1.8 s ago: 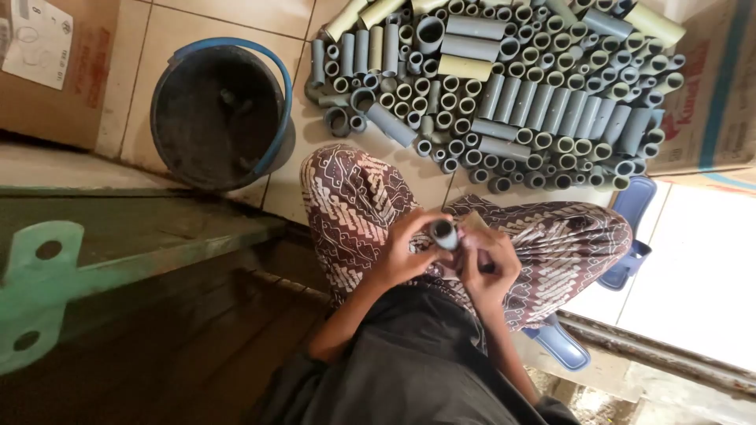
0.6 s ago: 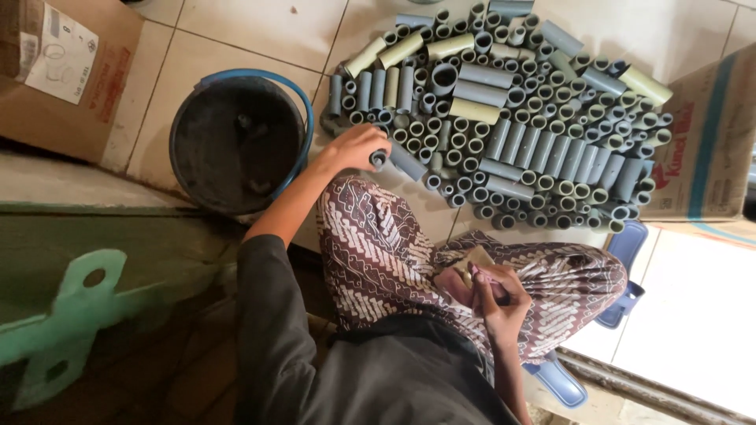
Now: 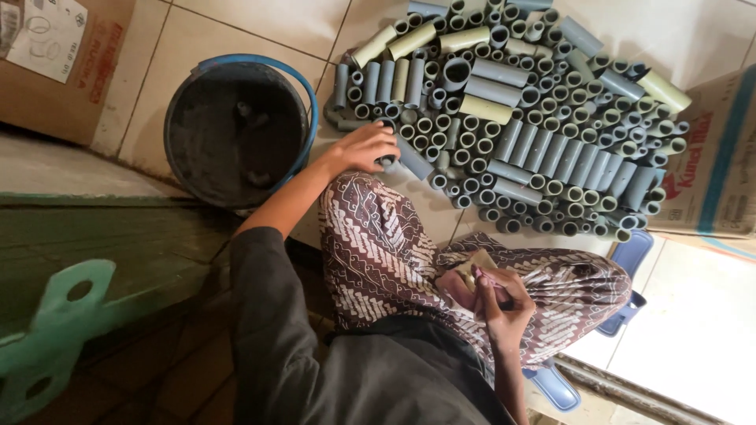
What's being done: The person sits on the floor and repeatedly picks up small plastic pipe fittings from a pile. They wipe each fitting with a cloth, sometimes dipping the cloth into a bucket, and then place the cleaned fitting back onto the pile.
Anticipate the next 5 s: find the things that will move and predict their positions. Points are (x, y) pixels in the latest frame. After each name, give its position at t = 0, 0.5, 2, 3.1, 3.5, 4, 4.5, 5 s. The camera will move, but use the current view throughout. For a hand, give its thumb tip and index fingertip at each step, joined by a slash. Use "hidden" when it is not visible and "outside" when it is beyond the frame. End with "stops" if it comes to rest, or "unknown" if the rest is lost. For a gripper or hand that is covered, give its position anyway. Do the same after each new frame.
pink and beige cloth: (467, 279) (462, 279) (447, 293) (447, 294) (455, 300) (482, 306) (483, 326) (497, 332)
gray plastic tee fitting: hidden hidden hidden hidden (266, 136) (460, 267) (467, 288) (471, 308)
left hand: (389, 167)/(393, 159) (391, 168)/(396, 161) (273, 160)/(262, 137) (261, 170)/(249, 162) (270, 148)/(252, 123) (448, 279)/(460, 242) (471, 306)/(476, 275) (476, 332)/(479, 291)
right hand: (481, 277)/(481, 271) (478, 277)/(479, 271) (468, 279)/(470, 270) (469, 280)/(470, 272) (483, 285)/(487, 274) (479, 290)/(492, 282) (482, 312)/(492, 306) (513, 312)/(514, 304)

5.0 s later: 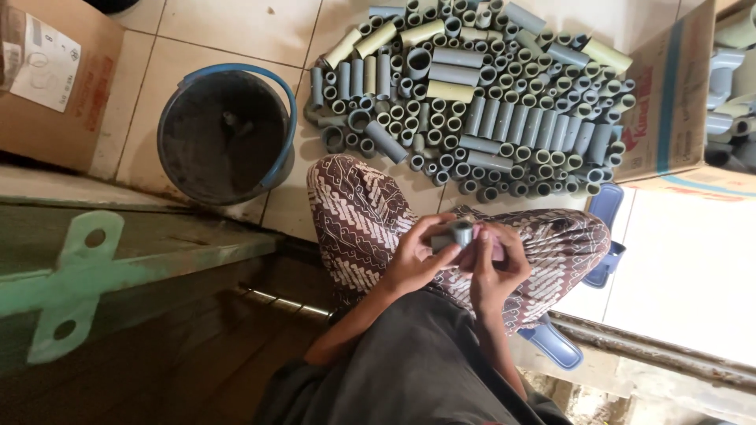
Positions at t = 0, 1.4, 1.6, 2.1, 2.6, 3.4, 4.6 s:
pink and beige cloth: (477, 250) (457, 254) (467, 245) (470, 244) (466, 242) (460, 238) (460, 245)
gray plastic tee fitting: (452, 236) (430, 222) (436, 228) (443, 230) (447, 227) (437, 217) (448, 218)
left hand: (460, 257)/(457, 220) (438, 233)/(432, 200) (448, 244)/(442, 211) (447, 248)/(446, 205) (454, 245)/(447, 221) (435, 224)/(425, 214) (453, 228)/(453, 212)
right hand: (489, 230)/(488, 221) (477, 247)/(474, 244) (461, 233)/(463, 229) (468, 236)/(468, 231) (468, 224)/(463, 221) (450, 240)/(448, 239) (462, 227)/(464, 225)

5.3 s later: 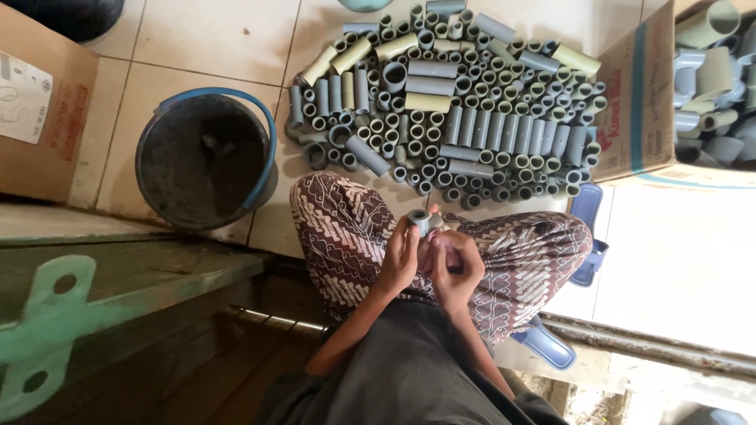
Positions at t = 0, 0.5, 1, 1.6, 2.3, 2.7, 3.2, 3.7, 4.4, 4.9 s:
pink and beige cloth: (437, 249) (437, 249) (445, 250) (444, 252) (442, 261) (439, 249) (438, 241) (439, 241) (446, 237) (452, 248)
gray plastic tee fitting: (421, 222) (423, 225) (427, 228) (432, 224) (429, 226) (424, 227) (421, 222) (366, 150) (361, 160) (358, 165)
left hand: (420, 224)/(434, 215) (422, 229)/(441, 218) (422, 236)/(439, 223) (415, 218)/(409, 193) (431, 239)/(433, 202) (426, 240)/(421, 202) (425, 235)/(416, 212) (381, 165)/(366, 145) (363, 170)/(348, 160) (359, 172)/(333, 166)
right hand: (433, 238)/(433, 239) (448, 230)/(448, 229) (457, 227)/(458, 227) (454, 232)/(456, 230) (446, 245)/(441, 241) (435, 230)/(435, 226) (435, 227)/(436, 224) (450, 234)/(451, 232) (459, 231)/(461, 230) (471, 235)/(473, 230)

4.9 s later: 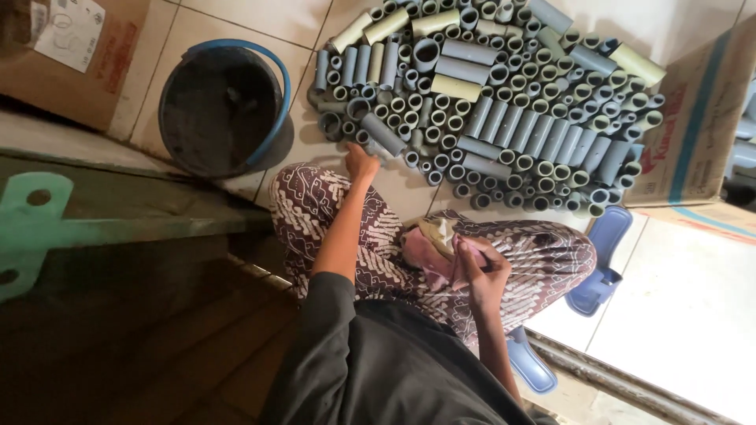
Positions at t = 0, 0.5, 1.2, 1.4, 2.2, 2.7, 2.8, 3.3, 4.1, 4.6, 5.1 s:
pink and beige cloth: (433, 253) (437, 251) (443, 253) (441, 252) (443, 251) (443, 247) (441, 249) (433, 243) (433, 249) (444, 241) (442, 246)
small gray plastic pipe fitting: (233, 97) (233, 97) (233, 97) (233, 97) (233, 97) (233, 103) (230, 102) (238, 64) (414, 207) (426, 241) (423, 249)
left hand: (374, 157)/(350, 146) (370, 150)/(359, 155) (389, 151)/(385, 157) (284, 89)/(278, 119) (264, 106)/(243, 129) (258, 107)/(245, 111) (253, 113)/(233, 116) (293, 83)/(275, 85) (436, 237)/(436, 220) (440, 261)/(448, 242) (435, 266)/(438, 253)
right hand: (456, 244)/(459, 239) (466, 252)/(468, 248) (476, 256)/(472, 249) (489, 254)/(481, 266) (486, 245)/(485, 235) (485, 242)/(483, 233) (482, 241)/(480, 231) (476, 236)/(470, 233) (443, 233)/(442, 235) (468, 252)/(466, 253) (448, 263)/(450, 255)

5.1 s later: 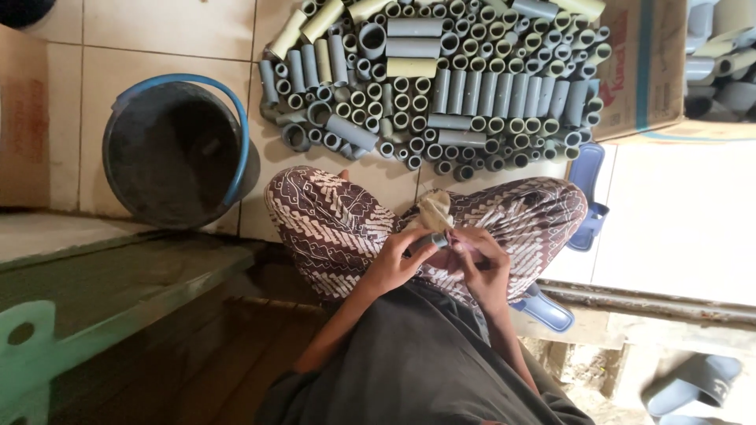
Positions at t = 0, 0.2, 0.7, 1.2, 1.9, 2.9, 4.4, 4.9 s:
pink and beige cloth: (441, 227) (442, 226) (455, 229) (451, 230) (435, 229) (449, 237) (428, 239) (434, 247)
small gray plastic pipe fitting: (431, 241) (434, 244) (449, 248) (447, 251) (426, 260) (460, 264) (408, 239) (421, 228)
left hand: (439, 248)/(437, 233) (441, 250)/(443, 238) (457, 251)/(451, 253) (461, 258)/(455, 253) (439, 267)/(435, 242) (466, 273)/(456, 248) (416, 251)/(411, 230) (423, 232)/(425, 221)
right hand: (451, 242)/(451, 233) (453, 243)/(457, 236) (475, 251)/(473, 234) (466, 260)/(463, 240) (442, 258)/(438, 245) (485, 245)/(473, 232) (421, 243)/(427, 231) (434, 234)/(435, 232)

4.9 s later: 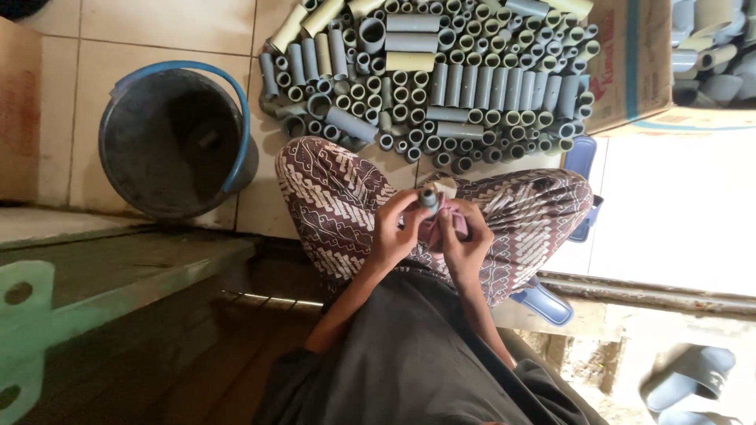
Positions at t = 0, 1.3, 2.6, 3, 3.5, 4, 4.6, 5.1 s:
pink and beige cloth: (442, 220) (414, 228) (406, 212) (409, 211) stops
small gray plastic pipe fitting: (429, 201) (404, 184) hidden hidden hidden hidden hidden hidden
left hand: (430, 206)/(432, 195) (401, 186)/(400, 175) (286, 132)/(261, 134) (276, 145)/(272, 135) (271, 134)/(268, 117) (271, 144)/(268, 132) (291, 133)/(288, 120) (284, 122)/(288, 128)
right hand: (442, 207)/(443, 204) (415, 204)/(407, 200) (430, 201)/(418, 201) (432, 200)/(421, 198) (433, 201)/(420, 203) (437, 201)/(424, 199) stops

